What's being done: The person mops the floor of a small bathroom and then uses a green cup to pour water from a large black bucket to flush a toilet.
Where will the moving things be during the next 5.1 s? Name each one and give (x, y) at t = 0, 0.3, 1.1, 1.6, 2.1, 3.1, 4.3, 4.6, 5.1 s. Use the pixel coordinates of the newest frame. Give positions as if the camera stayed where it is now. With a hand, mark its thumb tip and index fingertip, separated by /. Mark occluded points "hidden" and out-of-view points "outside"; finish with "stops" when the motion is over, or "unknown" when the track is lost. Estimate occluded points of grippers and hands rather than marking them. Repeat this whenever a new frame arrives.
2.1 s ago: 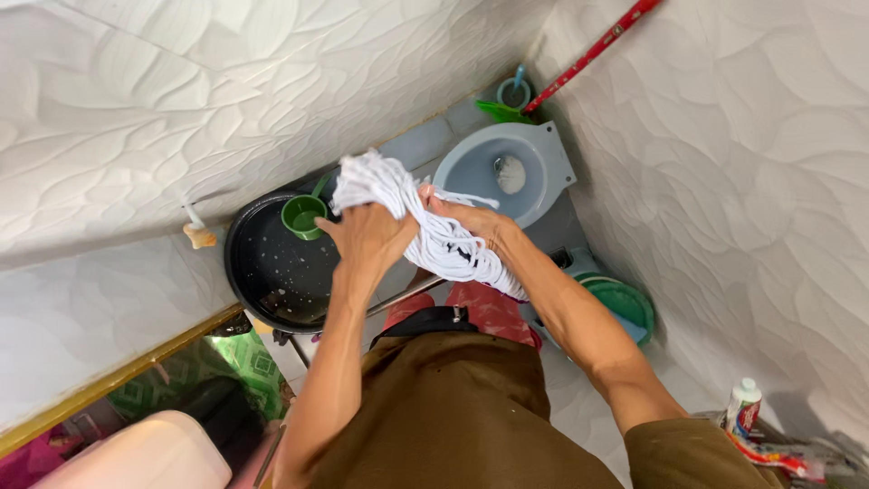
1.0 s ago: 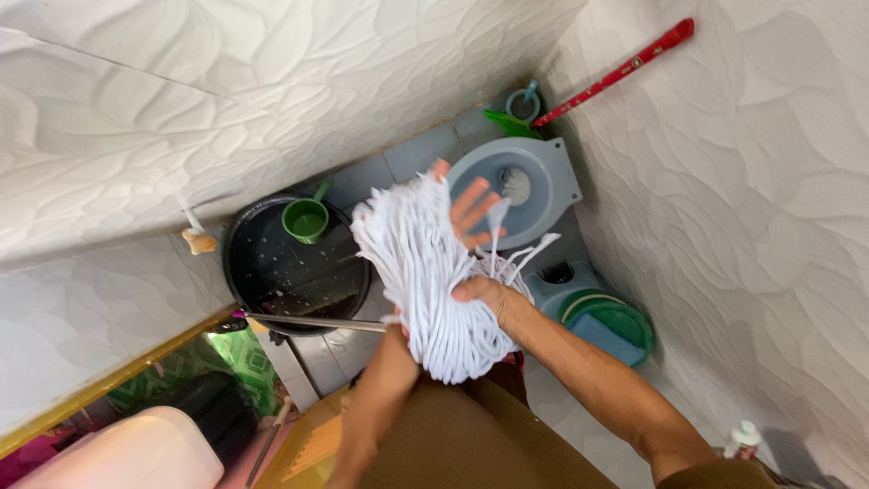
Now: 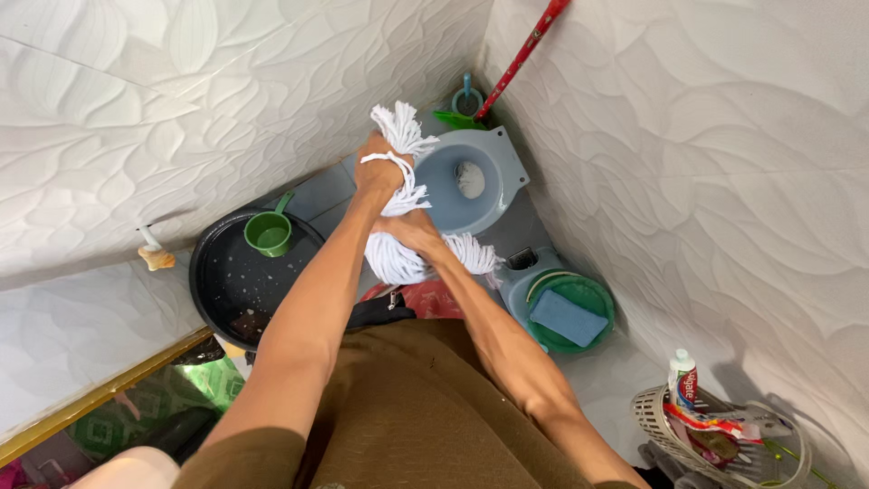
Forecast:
string mop with purple clamp and metal handle: (403, 238) (426, 242) (447, 255) (425, 243) (418, 238) (319, 291) (252, 344) (253, 306) (258, 281)
left hand: (428, 152)/(391, 118) (473, 177)/(452, 135) (468, 183)/(458, 178) (438, 174)/(425, 163) (410, 123)/(405, 161) (175, 383)/(186, 395) (210, 378)/(219, 372) (189, 386)/(197, 381) (200, 335)/(209, 331)
right hand: (372, 222)/(387, 187) (408, 219)/(408, 201) (433, 213)/(411, 226) (394, 206)/(397, 213) (388, 213)/(395, 216) (224, 274)/(236, 285) (133, 331)/(167, 337) (164, 221)/(174, 217) (75, 169)/(106, 193)

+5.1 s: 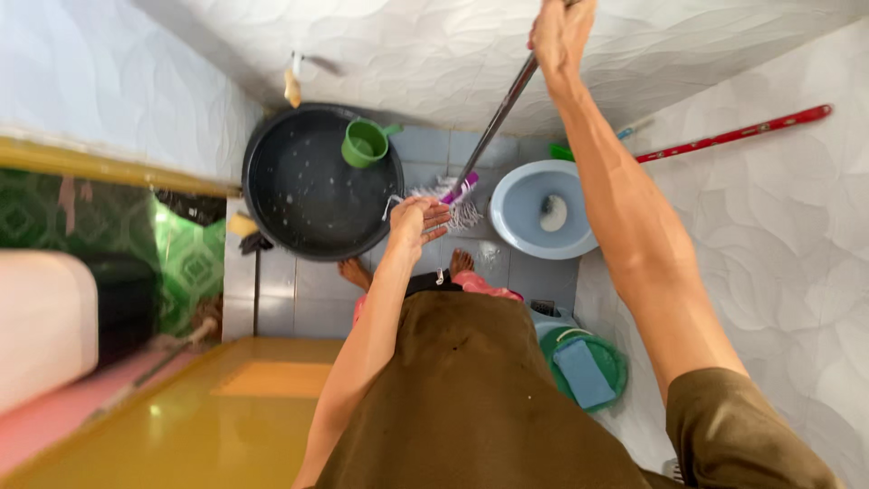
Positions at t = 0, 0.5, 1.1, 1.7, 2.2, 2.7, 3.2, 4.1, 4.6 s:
string mop with purple clamp and metal handle: (459, 190) (479, 188) (476, 169) stops
green plastic cup with handle: (364, 143) (364, 143) (364, 143) (364, 143) (405, 121) (417, 150) (348, 103) (427, 212) (467, 208)
left hand: (425, 202)/(434, 203) (451, 140)/(458, 144) (426, 159)/(432, 160) (401, 167)/(409, 167) (395, 158)/(402, 158) (379, 181)/(382, 178) (352, 196)/(351, 203) (408, 177)/(397, 170) (479, 145)/(467, 163)
right hand: outside/(548, 21) (518, 18)/(534, 31) (472, 65)/(494, 51) (412, 117)/(413, 124) (418, 115)/(430, 101) (415, 106)/(411, 104) (369, 120)/(371, 95) (446, 199)/(450, 212) (501, 206)/(488, 220)

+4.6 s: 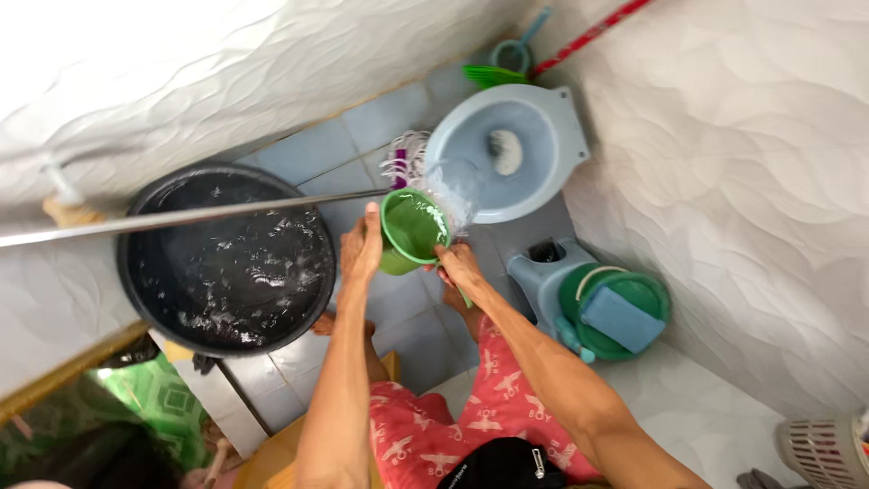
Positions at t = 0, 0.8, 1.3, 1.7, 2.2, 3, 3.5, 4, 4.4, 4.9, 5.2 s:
green plastic cup with handle: (413, 230) (450, 194) (282, 192) (243, 133) (265, 170) (444, 131) (512, 19) (543, 29) (446, 87) (246, 149) (232, 126)
left hand: (375, 207)/(377, 216) (396, 150)/(394, 177) (278, 223)/(286, 231) (275, 225)/(282, 233) (287, 216)/(287, 220) (415, 124)/(404, 137) (506, 31)/(481, 33) (556, 59)/(542, 49) (444, 88)/(434, 87) (278, 199)/(273, 201) (267, 192)/(269, 196)
right hand: (441, 246)/(433, 266) (461, 212)/(458, 255) (323, 212)/(334, 190) (279, 157)/(287, 139) (297, 186)/(310, 194) (457, 176)/(452, 186) (501, 96)/(501, 107) (518, 122)/(519, 124) (455, 152)/(443, 171) (293, 185)/(299, 156) (276, 155)/(277, 131)

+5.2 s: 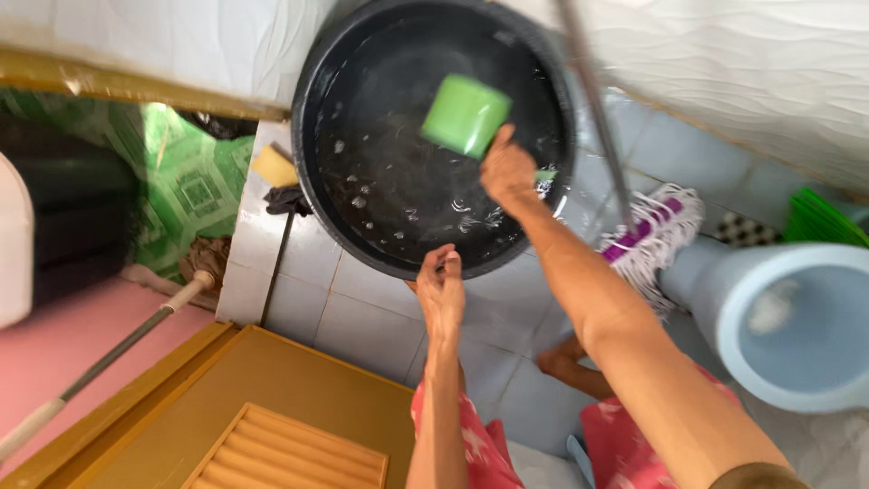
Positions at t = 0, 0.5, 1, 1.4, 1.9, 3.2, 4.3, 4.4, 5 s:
green plastic cup with handle: (466, 117) (467, 157) (544, 267) (623, 274) (724, 235) (269, 64) stops
left hand: (455, 253)/(451, 247) (452, 250)/(455, 242) (535, 389)/(514, 330) outside unknown
right hand: (486, 165)/(509, 136) (483, 183)/(496, 193) (591, 386)/(582, 411) outside outside (491, 431)/(492, 387) outside/(8, 303) outside/(23, 301) outside

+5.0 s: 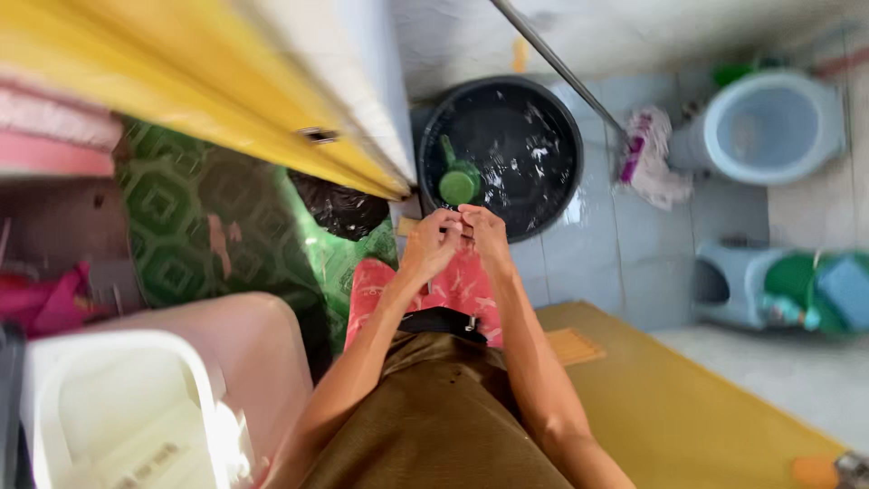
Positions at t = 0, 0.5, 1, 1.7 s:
black cloth: (459, 291) (459, 291) (420, 231) (431, 234)
left hand: (456, 227)/(457, 215) (431, 201)/(430, 189) (408, 217)/(408, 220) (412, 213)/(410, 215)
right hand: (469, 213)/(460, 208) (471, 220)/(470, 217) (415, 236)/(418, 233) (451, 238)/(445, 235)

